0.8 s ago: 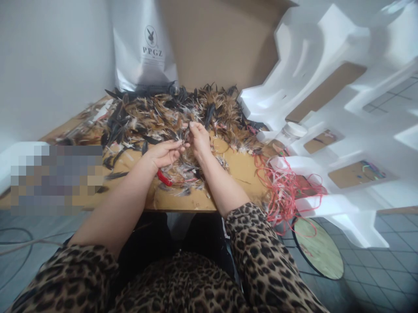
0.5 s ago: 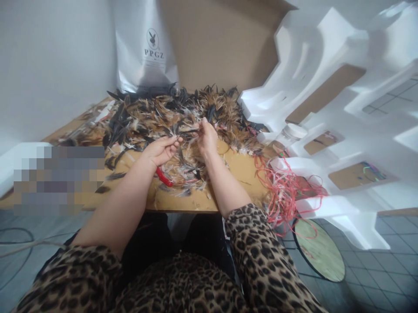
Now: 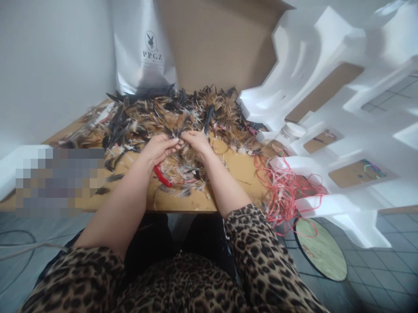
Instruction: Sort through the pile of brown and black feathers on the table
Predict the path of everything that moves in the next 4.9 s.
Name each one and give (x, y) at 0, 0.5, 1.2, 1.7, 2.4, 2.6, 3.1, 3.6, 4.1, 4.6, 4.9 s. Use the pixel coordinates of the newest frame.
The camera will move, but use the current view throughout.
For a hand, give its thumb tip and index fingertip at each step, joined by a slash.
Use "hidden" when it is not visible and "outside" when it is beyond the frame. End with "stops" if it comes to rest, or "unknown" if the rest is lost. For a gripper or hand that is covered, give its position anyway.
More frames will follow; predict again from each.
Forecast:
left hand: (180, 142)/(180, 141) (176, 140)/(178, 139) (176, 141)/(177, 141) (172, 133)/(174, 132) (172, 135)/(170, 137) (171, 136)/(171, 136) (178, 142)/(178, 141) stops
right hand: (179, 134)/(182, 139) (180, 133)/(182, 134) (186, 128)/(186, 130) (180, 134)/(183, 132) (180, 140)/(179, 141) (181, 135)/(181, 138) (180, 136)/(180, 139) (180, 137)/(179, 141) (181, 134)/(182, 138) (180, 135)/(181, 138) (178, 135)/(179, 137)

